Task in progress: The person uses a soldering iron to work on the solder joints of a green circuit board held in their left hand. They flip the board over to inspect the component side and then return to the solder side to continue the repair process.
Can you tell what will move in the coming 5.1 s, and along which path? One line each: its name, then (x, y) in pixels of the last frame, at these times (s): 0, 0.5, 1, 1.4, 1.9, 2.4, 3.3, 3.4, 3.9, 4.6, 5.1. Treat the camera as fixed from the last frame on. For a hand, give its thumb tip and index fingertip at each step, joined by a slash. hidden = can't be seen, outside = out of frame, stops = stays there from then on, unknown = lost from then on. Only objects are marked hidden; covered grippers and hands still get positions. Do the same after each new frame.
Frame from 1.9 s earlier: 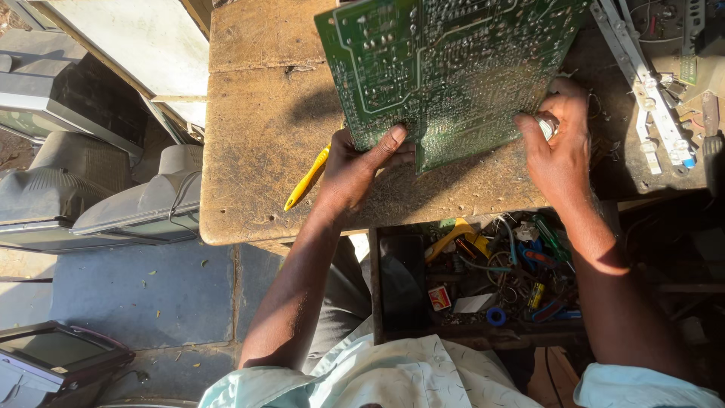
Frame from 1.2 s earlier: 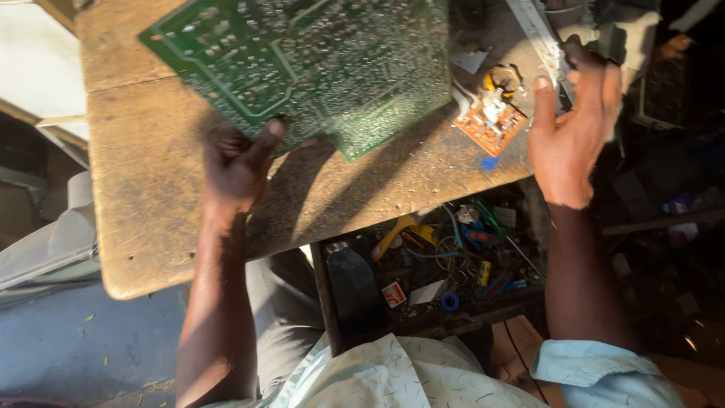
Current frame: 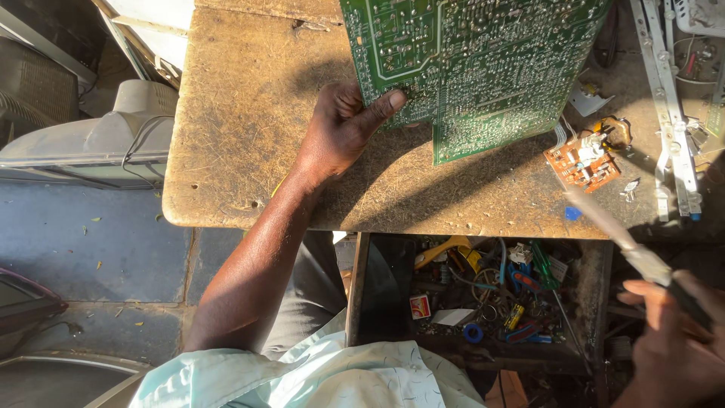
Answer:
large green circuit board: (470, 48) (469, 54) (469, 56) (470, 57) (472, 59) (471, 60) (477, 61) (477, 60) (472, 59) (465, 58) (466, 53)
soldering iron: (646, 263) (519, 216) (517, 217) (514, 218) (508, 222) (506, 223) (529, 199) (530, 198) (545, 207) (604, 241) (513, 218)
right hand: (648, 285)/(664, 279) (537, 237)/(545, 230) (534, 241)/(543, 235) (533, 237)/(542, 227) (525, 247)/(526, 241) (523, 244)/(527, 241) (560, 211)/(564, 193) (561, 212)/(562, 194) (576, 217)/(575, 208) (620, 271)/(626, 256) (534, 241)/(544, 231)

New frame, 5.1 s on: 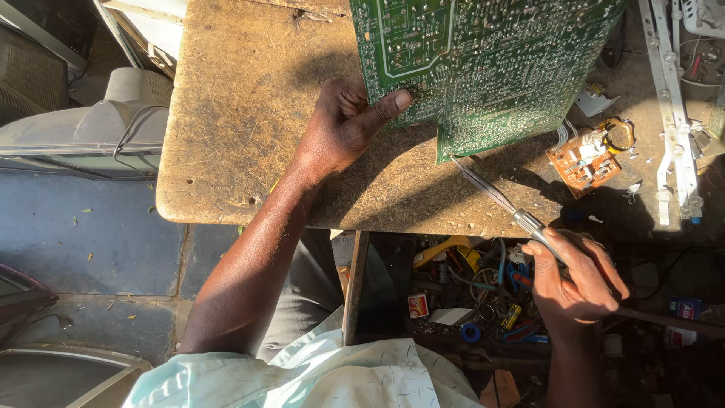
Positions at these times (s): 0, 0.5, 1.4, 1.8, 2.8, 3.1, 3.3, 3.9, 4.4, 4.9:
large green circuit board: (480, 48) (483, 49) (474, 45) (476, 46) (473, 39) (473, 42) (475, 43) (477, 45) (470, 50) (468, 40)
soldering iron: (526, 221) (524, 223) (568, 229) (552, 221) (550, 224) (548, 223) (548, 222) (557, 221) (630, 254) (605, 237)
right hand: (540, 242)/(550, 232) (534, 244)/(543, 237) (575, 256)/(590, 249) (560, 245)/(572, 236) (549, 243)/(566, 242) (548, 243)/(564, 245) (553, 244)/(567, 240) (566, 243)/(578, 236) (631, 283)/(649, 271) (619, 260)/(633, 249)

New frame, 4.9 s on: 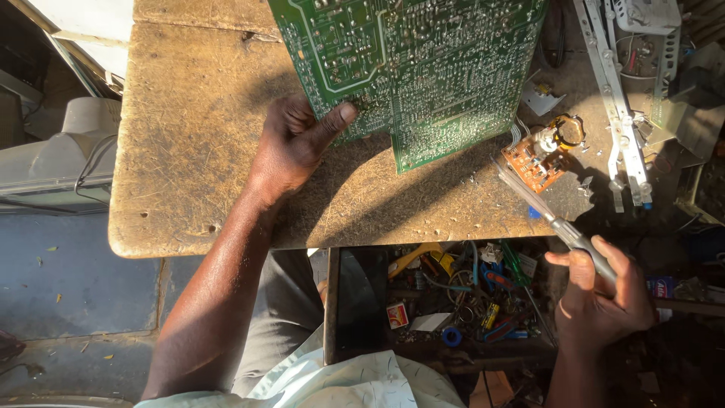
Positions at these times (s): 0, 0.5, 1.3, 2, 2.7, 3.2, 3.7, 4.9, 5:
large green circuit board: (410, 54) (408, 44) (409, 47) (414, 49) (417, 48) (423, 52) (451, 97) (421, 37) (422, 38)
soldering iron: (565, 231) (544, 207) (542, 203) (542, 206) (548, 206) (547, 206) (565, 218) (550, 203) (549, 203)
left hand: (351, 108)/(354, 117) (351, 111)/(352, 126) (350, 113)/(353, 123) (353, 119)/(361, 116) (354, 120)/(362, 124) (351, 130)/(359, 119) (359, 162)/(351, 171) (348, 94)/(358, 86) (348, 94)/(358, 86)
right hand: (579, 253)/(592, 241) (556, 229)/(570, 219) (553, 225)/(567, 211) (553, 227)/(563, 222) (559, 231)/(572, 216) (561, 228)/(572, 211) (578, 242)/(586, 231) (566, 222)/(571, 212) (565, 220)/(569, 212)

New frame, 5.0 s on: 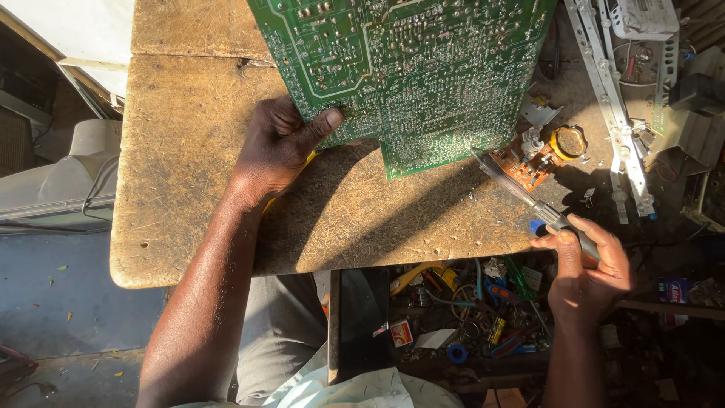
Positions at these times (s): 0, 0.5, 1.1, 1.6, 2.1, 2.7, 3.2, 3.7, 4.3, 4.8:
large green circuit board: (408, 60) (414, 65) (410, 66) (432, 95) (437, 116) (415, 66) (418, 65) stops
soldering iron: (548, 215) (555, 205) (552, 202) (559, 212) (588, 226) (570, 226) (560, 214) (557, 213) (549, 216) (551, 214)
small orange circuit board: (523, 161) (523, 161) (523, 161) (523, 168) (495, 171) stops
left hand: (337, 117)/(347, 109) (341, 125)/(349, 111) (335, 132)/(345, 114) (340, 160)/(350, 141) (340, 172)/(351, 162) (336, 121)/(351, 107) (340, 119)/(354, 109) (345, 119)/(355, 114) stops
right hand: (565, 233)/(569, 224) (575, 221)/(580, 209) (572, 219)/(577, 201) (577, 230)/(584, 215) (607, 249)/(611, 243) (593, 245)/(594, 235) (584, 231)/(585, 223) (580, 229)/(581, 223) (561, 237)/(577, 233) (565, 236)/(576, 224)

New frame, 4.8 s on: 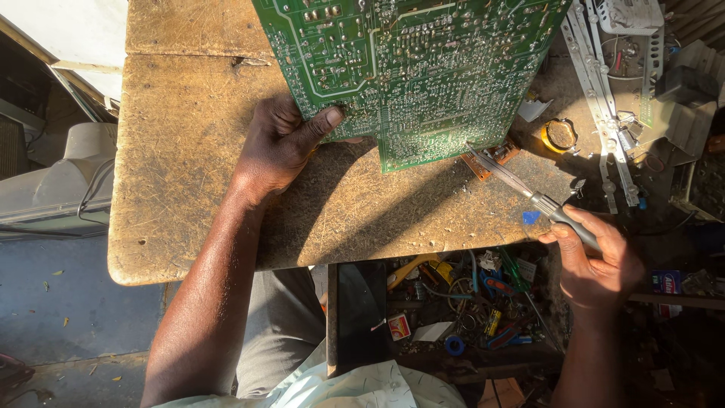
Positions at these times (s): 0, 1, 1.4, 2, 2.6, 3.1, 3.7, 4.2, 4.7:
large green circuit board: (415, 59) (414, 59) (411, 60) (410, 62) (417, 74) (399, 98) (402, 60) (411, 62) (414, 63)
soldering iron: (545, 205) (542, 204) (537, 205) (535, 208) (542, 209) (571, 225) (594, 227) (553, 224) (543, 219)
small orange circuit board: (489, 159) (489, 159) (489, 159) (489, 159) (489, 159) (489, 159) (478, 170) stops
left hand: (340, 115)/(349, 107) (340, 121)/(350, 109) (339, 122)/(348, 114) (333, 127)/(344, 110) (336, 140)/(345, 123) (327, 166)/(336, 149) (330, 121)/(340, 105) (337, 118)/(347, 102) (340, 121)/(348, 107)
right hand: (558, 227)/(570, 215) (556, 229)/(567, 211) (552, 227)/(560, 211) (548, 228)/(559, 211) (555, 225)/(567, 209) (582, 246)/(593, 234) (607, 251)/(610, 235) (572, 246)/(577, 232) (560, 241)/(567, 227)

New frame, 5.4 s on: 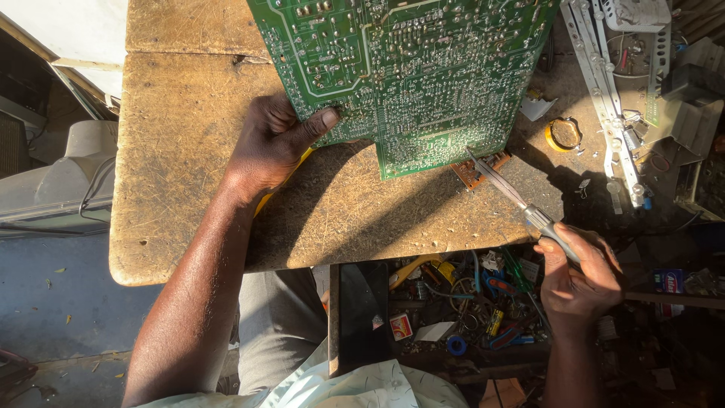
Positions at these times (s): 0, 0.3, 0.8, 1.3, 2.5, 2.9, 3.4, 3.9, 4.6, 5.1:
large green circuit board: (409, 60) (407, 59) (408, 61) (403, 59) (407, 78) (447, 90) (439, 112) (435, 113) (429, 73) (419, 56)
soldering iron: (536, 218) (533, 217) (535, 217) (539, 214) (611, 239) outside (672, 255) (629, 262) outside (689, 197)
small orange circuit board: (480, 169) (480, 169) (480, 169) (480, 169) (480, 169) hidden hidden hidden (490, 181) (489, 180)
left hand: (333, 117)/(344, 106) (332, 119)/(343, 105) (333, 123)/(343, 107) (332, 129)/(342, 111) (325, 136)/(339, 117) (347, 81)/(365, 77) (365, 92)/(375, 97) (367, 93)/(378, 95) (332, 51)/(360, 67) (321, 55)/(351, 62)
right hand: (550, 238)/(558, 226) (541, 238)/(553, 227) (547, 240)/(556, 220) (551, 235)/(561, 223) (623, 272)/(632, 252) outside/(717, 295) (685, 296)/(689, 285) (656, 298)/(657, 287) outside (691, 212)/(708, 210)

